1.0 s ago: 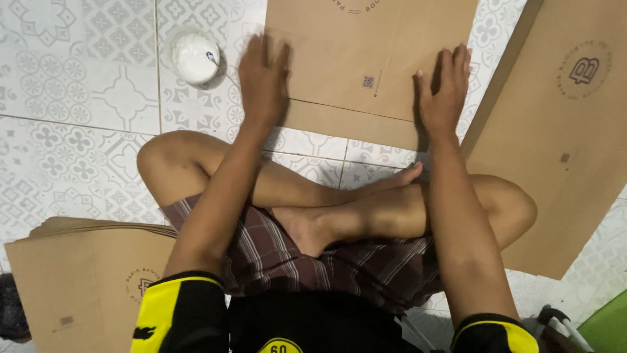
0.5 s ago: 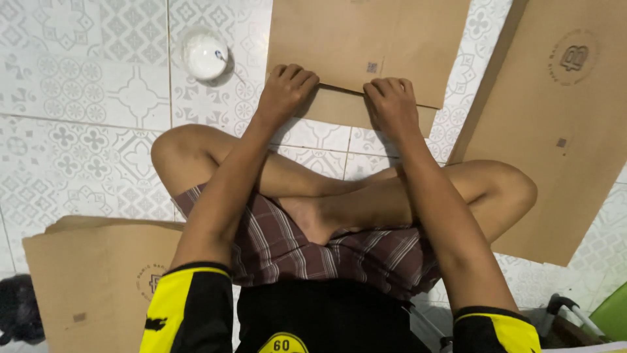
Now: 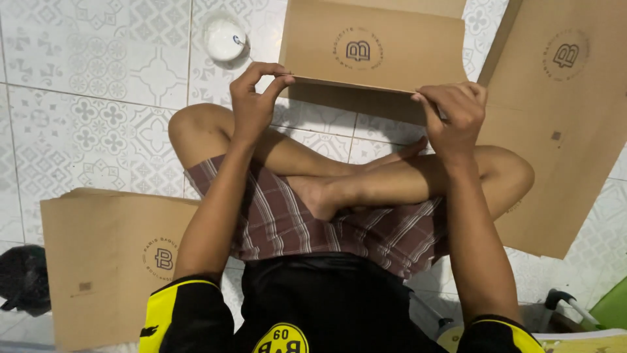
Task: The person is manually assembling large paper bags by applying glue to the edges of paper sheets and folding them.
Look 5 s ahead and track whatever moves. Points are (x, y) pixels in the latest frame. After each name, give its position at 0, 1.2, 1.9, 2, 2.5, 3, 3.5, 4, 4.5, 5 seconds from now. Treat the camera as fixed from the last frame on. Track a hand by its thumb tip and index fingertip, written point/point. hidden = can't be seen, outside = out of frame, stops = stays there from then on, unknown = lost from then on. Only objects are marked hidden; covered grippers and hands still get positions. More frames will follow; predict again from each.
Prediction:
brown paper bag with printed logo: (370, 57) (365, 80) (366, 86) (366, 86) (368, 87) (358, 84) (359, 73) (361, 59) (357, 58) (353, 56)
left hand: (293, 80)/(286, 74) (343, 105)/(343, 99) (345, 118)/(345, 120) (344, 121)/(345, 123) (347, 128)/(346, 129) (328, 129)/(325, 130) (281, 128)/(285, 124) (269, 90)/(268, 64) (251, 88)/(249, 79) (291, 100)/(288, 108)
right hand: (415, 96)/(418, 93) (401, 109)/(401, 108) (382, 133)/(381, 129) (382, 133)/(380, 131) (363, 139)/(367, 135) (442, 159)/(438, 154) (445, 158)/(442, 156) (428, 147)/(428, 141) (422, 118)/(430, 106) (444, 75)/(465, 70)

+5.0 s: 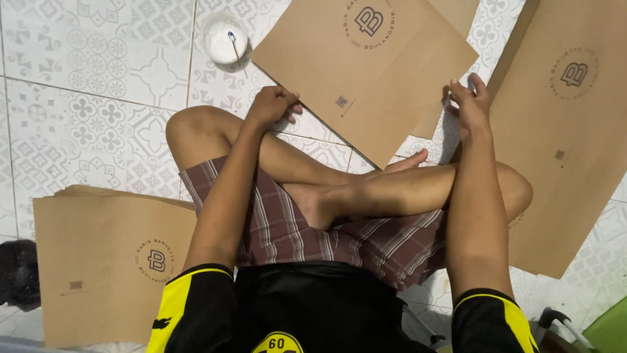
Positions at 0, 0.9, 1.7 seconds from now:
brown paper bag with printed logo: (363, 55) (370, 38) (377, 44)
left hand: (298, 96)/(295, 105) (296, 97)/(290, 73) (300, 106)/(293, 77)
right hand: (454, 79)/(476, 75) (457, 94)/(460, 100) (440, 103)/(446, 97)

